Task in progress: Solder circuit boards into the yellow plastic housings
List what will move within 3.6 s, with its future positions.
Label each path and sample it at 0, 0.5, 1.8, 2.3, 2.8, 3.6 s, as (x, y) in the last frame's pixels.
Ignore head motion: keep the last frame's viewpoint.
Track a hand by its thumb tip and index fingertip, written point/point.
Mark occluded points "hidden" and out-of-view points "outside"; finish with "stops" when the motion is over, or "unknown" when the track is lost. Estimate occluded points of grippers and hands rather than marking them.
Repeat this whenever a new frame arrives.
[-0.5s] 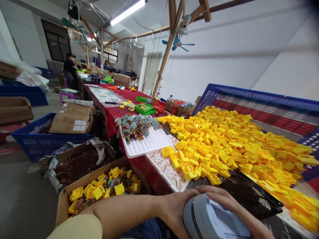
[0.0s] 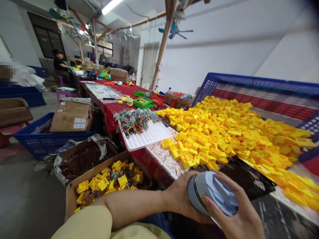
blue-grey lidded tumbler: (210, 195) (225, 220) hidden hidden hidden hidden
left hand: (217, 231)/(207, 182) outside/(231, 208) unknown
right hand: (205, 192)/(213, 175) outside/(310, 231) unknown

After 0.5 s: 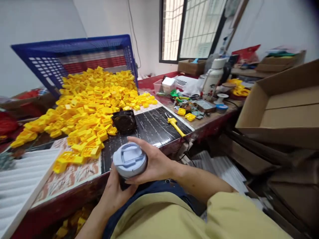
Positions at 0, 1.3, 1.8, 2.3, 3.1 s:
blue-grey lidded tumbler: (129, 163) (223, 90) (218, 94) stops
right hand: (129, 184)/(127, 137) (216, 88)/(229, 80) (216, 89)/(221, 87) (232, 86)/(241, 81) (178, 133)/(181, 130)

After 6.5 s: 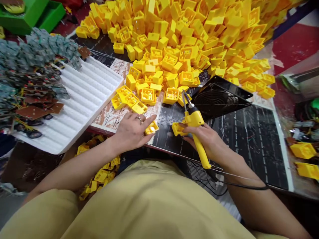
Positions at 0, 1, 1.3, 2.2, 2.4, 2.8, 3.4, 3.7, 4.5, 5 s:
yellow soldering gun: (196, 131) (183, 132) (188, 131) (193, 133) (189, 131) (193, 129) (207, 134) (219, 142) (197, 132) (208, 136)
yellow plastic housing: (152, 127) (150, 117) (159, 134) (163, 129) (164, 128) (164, 130) (164, 130) (164, 130) (162, 128) (166, 132)
yellow plastic housing: (178, 129) (167, 130) (171, 133) (176, 133) (175, 133) (175, 134) (176, 132) (192, 140) (178, 133) (183, 137)
yellow plastic housing: hidden hidden hidden (185, 136) (184, 138) (186, 136) (190, 139) (190, 138) (190, 138) (197, 141)
small circuit board with wires: hidden hidden hidden hidden hidden (79, 56) (159, 123) (181, 134) (153, 137) hidden
left hand: (154, 135)/(155, 117) (145, 121)/(150, 116) (165, 124)/(165, 122) (163, 137)/(167, 124) (162, 131)/(165, 115) (69, 66)/(78, 62) (167, 110)/(163, 117) (175, 131)/(176, 130) (163, 133)/(161, 133) (157, 129)/(157, 130)
right hand: (184, 136)/(183, 131) (171, 137)/(171, 132) (173, 141)/(176, 131) (177, 137)/(179, 124) (177, 140)/(176, 126) (178, 137)/(182, 125) (178, 140)/(186, 132) (186, 141)/(197, 141) (173, 141)/(181, 130) (190, 146)/(192, 134)

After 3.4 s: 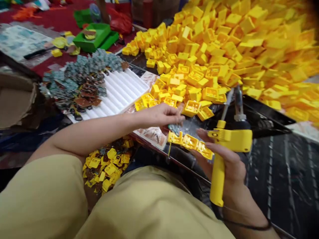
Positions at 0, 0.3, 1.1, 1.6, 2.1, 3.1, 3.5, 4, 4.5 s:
yellow soldering gun: (224, 149) (237, 160) (215, 147) (226, 153) (260, 174) (229, 174) (231, 176) (238, 176) (235, 175)
yellow plastic housing: (190, 141) (206, 152) (192, 143) (197, 148) (200, 149) stops
yellow plastic housing: (205, 151) (205, 151) (205, 151) (212, 155) (220, 153) (220, 153) (220, 153) hidden hidden
small circuit board with wires: (175, 128) (195, 144) (166, 141) hidden hidden (161, 137) (160, 137) (160, 137) (163, 142)
left hand: (184, 118)/(179, 124) (190, 139)/(191, 140) (177, 138)/(174, 139) (171, 136)/(171, 137) (174, 135)/(174, 135) (174, 133)/(173, 134) (174, 133)/(174, 134) (175, 134)/(177, 132) (173, 132)/(173, 135)
right hand: (191, 149)/(200, 142) (200, 152)/(211, 152) (186, 151)/(197, 140) (203, 159)/(207, 146) (234, 185)/(247, 163) (214, 171)/(221, 174) (219, 173)/(223, 173) (226, 172)/(236, 172) (227, 173)/(241, 159)

